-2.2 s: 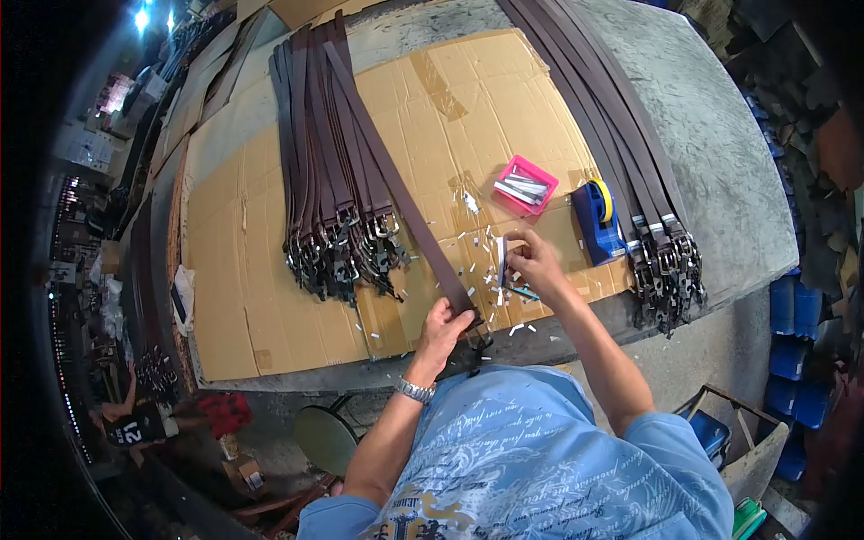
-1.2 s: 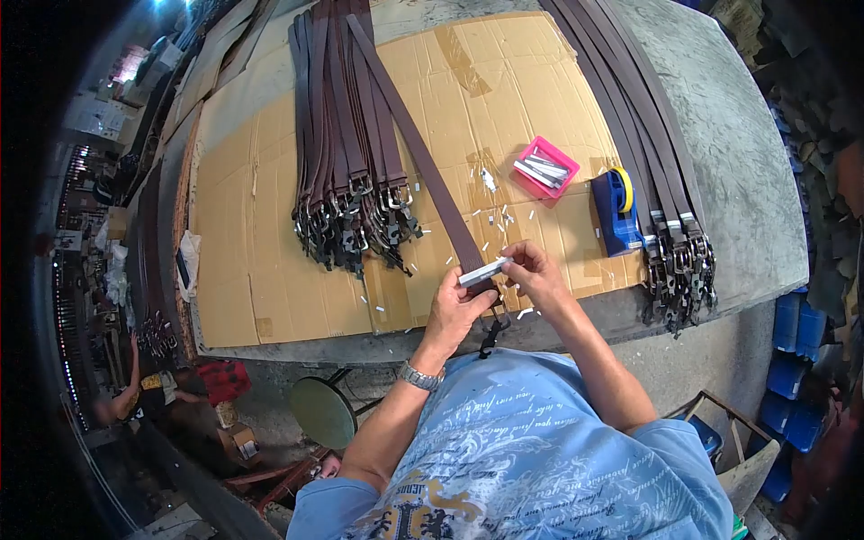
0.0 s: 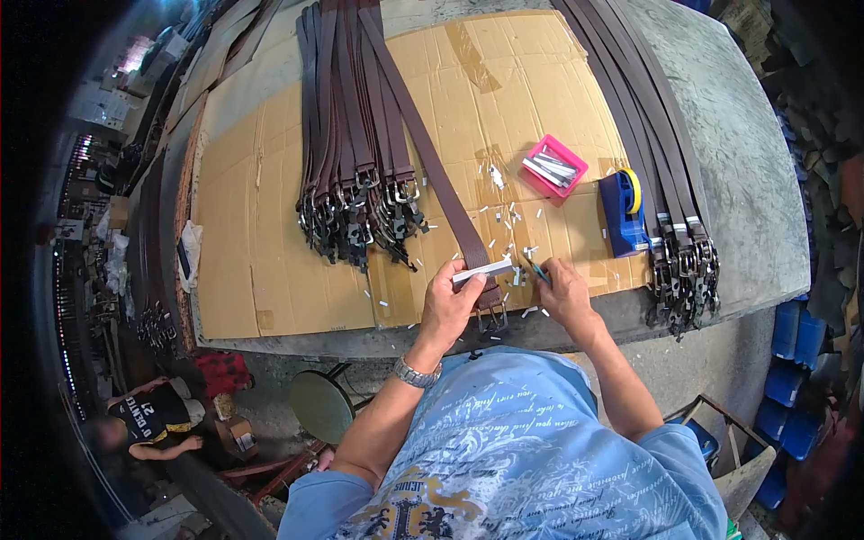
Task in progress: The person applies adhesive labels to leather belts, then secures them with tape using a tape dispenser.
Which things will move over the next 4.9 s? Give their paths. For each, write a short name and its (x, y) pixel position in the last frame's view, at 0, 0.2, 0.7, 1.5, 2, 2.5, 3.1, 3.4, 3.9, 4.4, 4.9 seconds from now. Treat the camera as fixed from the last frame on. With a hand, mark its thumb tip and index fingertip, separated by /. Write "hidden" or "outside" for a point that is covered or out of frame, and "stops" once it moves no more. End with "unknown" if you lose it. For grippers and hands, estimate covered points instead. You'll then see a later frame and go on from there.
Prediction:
white and grey label strip: (483, 271) (485, 269) (488, 265) (488, 266) (489, 267) (486, 271) (481, 283) (480, 287) stops
turquoise thread snips: (537, 270) (539, 273) (533, 290) (522, 281) (520, 278) hidden hidden hidden (535, 263) stops
left hand: (481, 275)/(480, 268) (483, 272)/(482, 266) (484, 270)/(485, 264) (487, 270)/(485, 264) (488, 271)/(485, 264) (486, 275)/(484, 266) (492, 290)/(489, 281) (485, 290)/(487, 285) (483, 290)/(487, 280) (480, 289)/(481, 281) (492, 291)/(491, 281)
right hand: (539, 281)/(545, 269) (549, 287)/(547, 279) (539, 271)/(520, 290) (527, 264)/(511, 289) (525, 264)/(513, 288) (528, 250)/(539, 228) (503, 270)/(507, 272) (502, 276)/(507, 277) (507, 273)/(503, 279) (517, 280)/(526, 279) (512, 287)/(512, 287)

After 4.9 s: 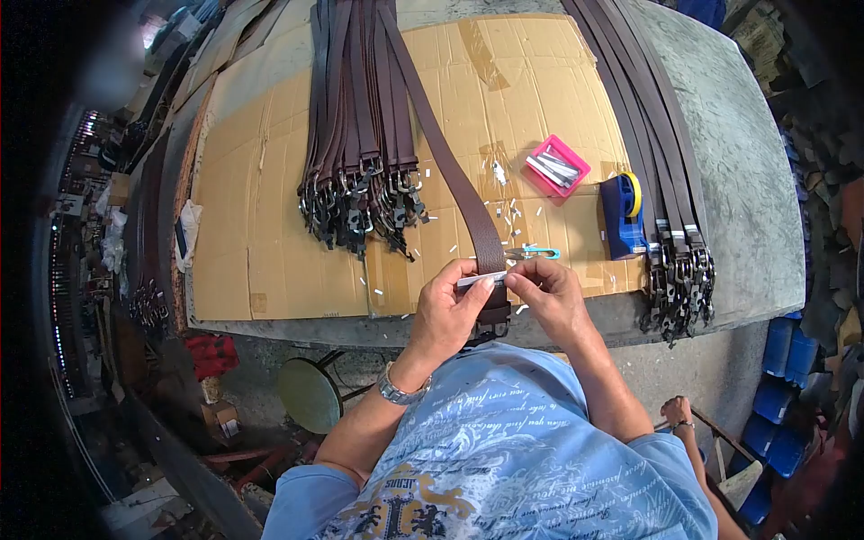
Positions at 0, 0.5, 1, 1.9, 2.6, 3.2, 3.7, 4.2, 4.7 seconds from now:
brown leather belt: (441, 148) (444, 149) (396, 145) (393, 121) (423, 105) (410, 166) (438, 147) (435, 145) (444, 152)
white and grey label strip: (483, 278) (485, 278) (484, 272) (489, 271) (501, 273) (513, 272) (524, 270) (505, 290) (505, 291)
left hand: (490, 280)/(490, 271) (492, 282)/(494, 268) (484, 277)/(488, 266) (493, 275)/(495, 268) (498, 272)/(502, 286) (495, 264)/(503, 274) (494, 274)/(502, 285) (492, 289)/(486, 295) (489, 295)/(484, 280)
right hand: (510, 278)/(510, 279) (509, 277)/(510, 286) (502, 273)/(509, 284) (506, 270)/(513, 280) (515, 266)/(526, 269) (507, 302)/(503, 289) (541, 266)/(531, 271) (513, 289)/(518, 299) (519, 294)/(522, 303)

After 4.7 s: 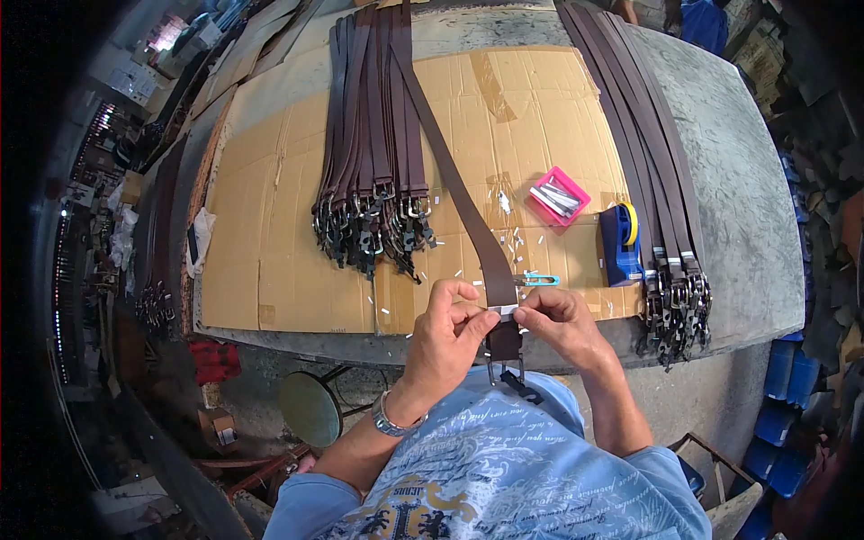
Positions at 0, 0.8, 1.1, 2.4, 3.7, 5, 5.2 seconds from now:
brown leather belt: (452, 182) (457, 185) (459, 187) (469, 188) (485, 180) (504, 167) (505, 167)
left hand: (489, 313)/(485, 300) (490, 325)/(478, 308) (495, 326)/(476, 301) (507, 333)/(486, 313) (499, 307)/(493, 323) (510, 309)/(500, 325) (511, 310)/(502, 323)
right hand: (517, 313)/(519, 322) (513, 320)/(521, 326) (515, 324)/(525, 330) (515, 325)/(517, 330) (542, 310)/(533, 310) (638, 280)/(644, 275) (634, 282)/(644, 278)

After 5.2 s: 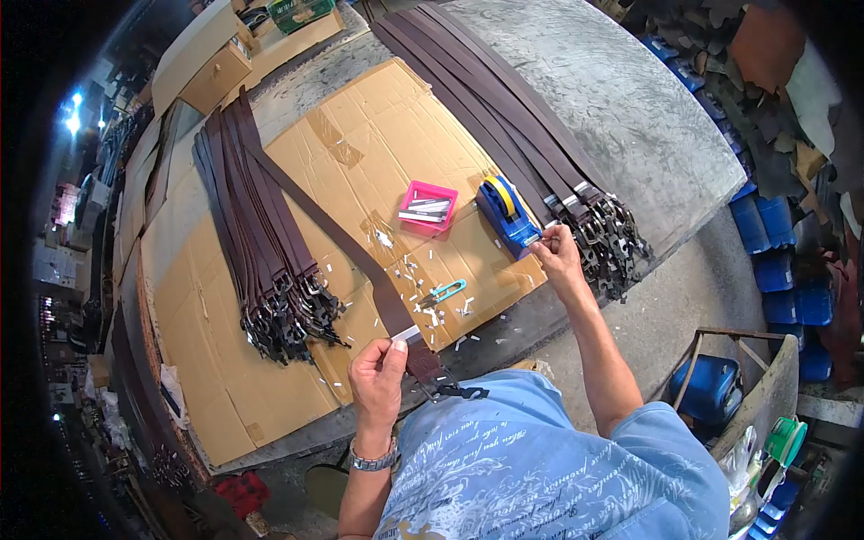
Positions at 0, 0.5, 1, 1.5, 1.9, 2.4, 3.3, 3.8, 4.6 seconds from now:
brown leather belt: (331, 227) (312, 231) (279, 242) (272, 243) (305, 245) (302, 241) (310, 249) (305, 256) (306, 260)
white and grey label strip: (406, 335) (401, 334) (396, 342) (391, 342) (386, 336) (386, 334) (407, 340) (402, 345) (403, 346)
left hand: (400, 344)/(402, 358) (394, 342)/(402, 359) (385, 348)/(399, 359) (381, 352)/(396, 353) (378, 343)/(393, 352) (375, 337)/(389, 351) (403, 352)/(409, 360) stops
right hand: (533, 245)/(542, 235) (541, 243)/(551, 234) (431, 347)/(424, 317) (422, 348)/(419, 311) (432, 323)/(426, 309) (425, 335)/(426, 317) (408, 341)/(407, 342) (416, 343)/(417, 321) (415, 346)/(415, 322)

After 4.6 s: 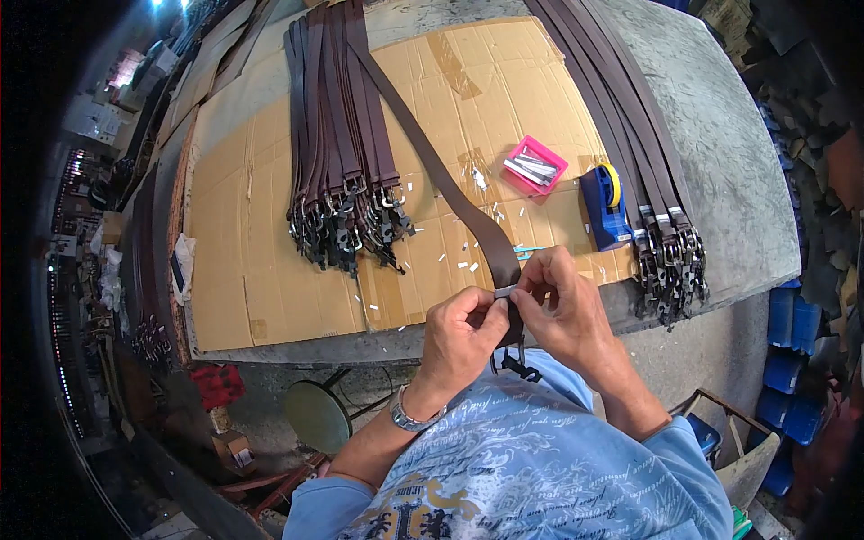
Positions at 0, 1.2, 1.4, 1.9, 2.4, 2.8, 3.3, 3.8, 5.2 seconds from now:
brown leather belt: (432, 162) (435, 164) (435, 162) (456, 170) (462, 151) (469, 155) (459, 156) (430, 184) (403, 181)
white and grey label strip: (505, 292) (504, 290) (508, 292) (512, 295) (513, 292) (517, 297) (505, 299) (505, 308) (452, 301)
left hand: (503, 303)/(498, 310) (501, 302)/(495, 311) (500, 304)/(496, 314) (504, 293)/(494, 316) (503, 290)/(504, 313) (521, 315)/(524, 306) (523, 323)/(518, 293) (527, 334)/(525, 303) (477, 328)/(473, 291)
right hand: (520, 295)/(535, 271) (535, 283)/(555, 250) (550, 268)/(553, 263) (535, 279)/(528, 293) (620, 229)/(625, 227) (626, 239)/(626, 234) (633, 260)/(646, 244) (552, 326)/(551, 302) (495, 337)/(511, 306)

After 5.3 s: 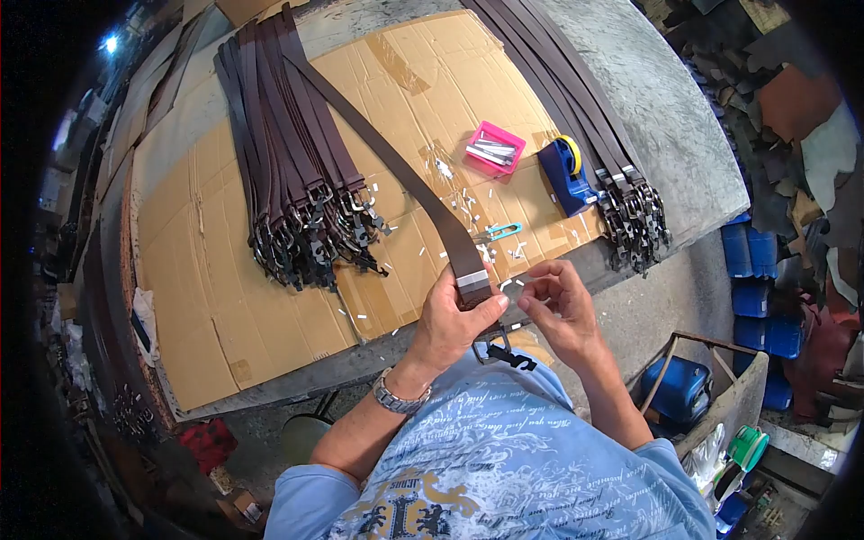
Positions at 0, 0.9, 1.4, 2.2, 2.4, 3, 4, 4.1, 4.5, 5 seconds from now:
brown leather belt: (400, 169) (391, 171) (394, 171) (398, 174) (401, 174) (403, 175) (452, 142) (467, 145) (505, 164) (458, 157)
white and grey label strip: (473, 281) (478, 289) (484, 289) (486, 287) (490, 288) (502, 293) (562, 233) (570, 239) (572, 251) (573, 266)
left hand: (502, 299)/(488, 266) (495, 314)/(493, 289) (499, 313)/(497, 290) (480, 291)/(470, 318) (482, 291)/(476, 316) (498, 300)/(497, 306) (541, 223)/(567, 227) (552, 228)/(574, 232) (578, 265)/(590, 262) (549, 270)/(576, 248)
right hand: (523, 300)/(529, 273) (495, 295)/(502, 263) (500, 297)/(507, 267) (532, 285)/(540, 251) (514, 293)/(522, 261) (519, 292)/(514, 267) (602, 235)/(577, 241) (594, 210)/(570, 231) (561, 212)/(557, 233) (551, 208)/(535, 224)

